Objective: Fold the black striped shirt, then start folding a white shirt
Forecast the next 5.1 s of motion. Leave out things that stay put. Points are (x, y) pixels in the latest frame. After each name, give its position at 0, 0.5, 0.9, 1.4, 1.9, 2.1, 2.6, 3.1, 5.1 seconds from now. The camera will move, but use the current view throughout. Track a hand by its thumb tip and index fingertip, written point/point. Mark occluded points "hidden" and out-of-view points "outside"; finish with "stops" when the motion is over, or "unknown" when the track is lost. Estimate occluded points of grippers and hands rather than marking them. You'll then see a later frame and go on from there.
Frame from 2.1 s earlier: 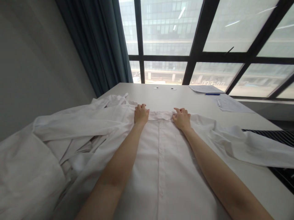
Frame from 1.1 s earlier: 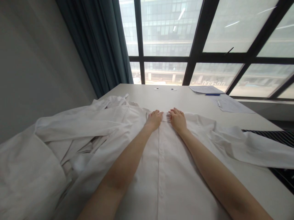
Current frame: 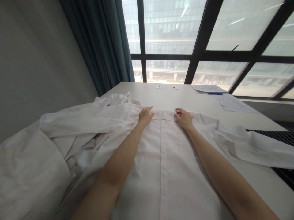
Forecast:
white button-up shirt: (164, 158) (163, 158) (163, 158) (163, 158) (163, 157) (163, 157) (163, 158) (163, 158) (164, 165)
left hand: (153, 113)/(152, 107) (151, 112)/(152, 108) (151, 113)/(153, 108) (153, 114)/(156, 108) (165, 120)/(166, 113) (165, 120)/(165, 112) (158, 115)/(155, 110) (166, 119)/(165, 112) (166, 119)/(166, 112)
right hand: (176, 114)/(175, 110) (177, 115)/(174, 109) (176, 115)/(173, 110) (177, 116)/(174, 109) (173, 118)/(168, 111) (172, 118)/(166, 113) (174, 118)/(170, 112) (175, 118)/(173, 111) (238, 130)/(232, 123)

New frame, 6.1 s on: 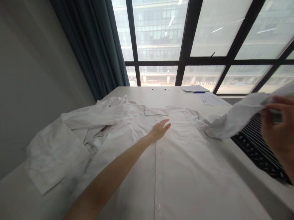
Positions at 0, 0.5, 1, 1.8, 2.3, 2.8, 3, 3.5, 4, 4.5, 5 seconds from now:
white button-up shirt: (157, 158) (156, 167) (157, 168) (155, 166) (156, 167) (157, 167) (157, 167) (157, 167) (156, 169) (156, 165) (156, 159)
left hand: (169, 123)/(170, 120) (137, 159)/(143, 147) (131, 181)/(139, 165) (125, 180)/(134, 160) (136, 200)/(138, 192) (136, 215)/(143, 207) (135, 214)/(139, 216) (131, 175)/(130, 173) (138, 197)/(152, 184) outside/(158, 199) outside/(159, 199)

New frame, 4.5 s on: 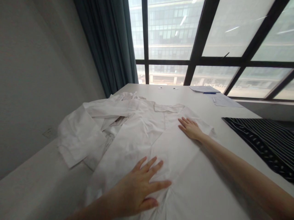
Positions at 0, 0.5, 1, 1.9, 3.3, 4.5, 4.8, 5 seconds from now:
white button-up shirt: (165, 156) (165, 152) (166, 149) (165, 147) (165, 150) (166, 149) stops
left hand: (155, 204)/(170, 184) (156, 206)/(171, 184) (155, 198)/(169, 183) (146, 170)/(150, 167) (142, 168)/(151, 160) (158, 195)/(170, 185) (158, 193)/(171, 184) (158, 196)/(170, 185)
right hand: (179, 126)/(178, 120) (183, 115)/(184, 112) (185, 112)/(186, 108) (190, 107)/(188, 107) unknown

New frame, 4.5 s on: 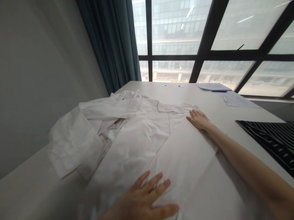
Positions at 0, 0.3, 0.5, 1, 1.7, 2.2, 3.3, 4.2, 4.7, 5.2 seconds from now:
white button-up shirt: (170, 156) (170, 154) (170, 154) (169, 160) (170, 165) (170, 170) (170, 175) stops
left hand: outside/(176, 209) (161, 216)/(177, 207) outside/(176, 208) outside/(178, 211) outside/(179, 213) (154, 203)/(166, 179) (154, 200)/(166, 187) (158, 206)/(165, 197) (155, 203)/(161, 203) (155, 201)/(155, 207)
right hand: (187, 116)/(189, 112) (189, 112)/(192, 109) (189, 112)/(192, 108) (183, 120)/(182, 114) (204, 129)/(203, 122) (192, 163)/(183, 147) (193, 185)/(182, 178) (185, 216)/(168, 196) (177, 184)/(169, 176) (168, 180)/(167, 177)

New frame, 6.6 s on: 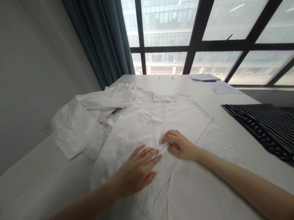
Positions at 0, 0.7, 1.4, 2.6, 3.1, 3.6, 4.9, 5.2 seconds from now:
left hand: (154, 171)/(163, 158) (157, 178)/(164, 161) (155, 181)/(165, 160) (155, 181)/(165, 159) (155, 182)/(167, 164) (147, 167)/(164, 154) (150, 165)/(162, 156) (150, 168)/(162, 163)
right hand: (172, 147)/(163, 146) (167, 146)/(165, 148) (174, 142)/(165, 143) (168, 144)/(166, 145) (168, 143)/(167, 145) (177, 132)/(172, 133) (167, 148)/(164, 146) (166, 145)/(166, 146)

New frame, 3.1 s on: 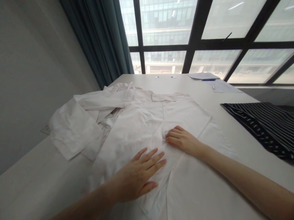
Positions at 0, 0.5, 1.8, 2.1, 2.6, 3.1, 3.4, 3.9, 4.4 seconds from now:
left hand: (154, 182)/(167, 163) (146, 166)/(163, 153) (150, 164)/(161, 155) (149, 167)/(161, 163) (152, 175)/(153, 181) (151, 170)/(164, 156) (151, 171)/(165, 160) (150, 175)/(165, 164) (152, 178)/(166, 166)
right hand: (167, 143)/(167, 144) (176, 131)/(171, 132) (166, 147)/(163, 146) (166, 144)/(166, 145) (171, 137)/(169, 141) (179, 130)/(175, 132) (177, 133)/(170, 133) (175, 136)/(173, 141) (171, 136)/(167, 135)

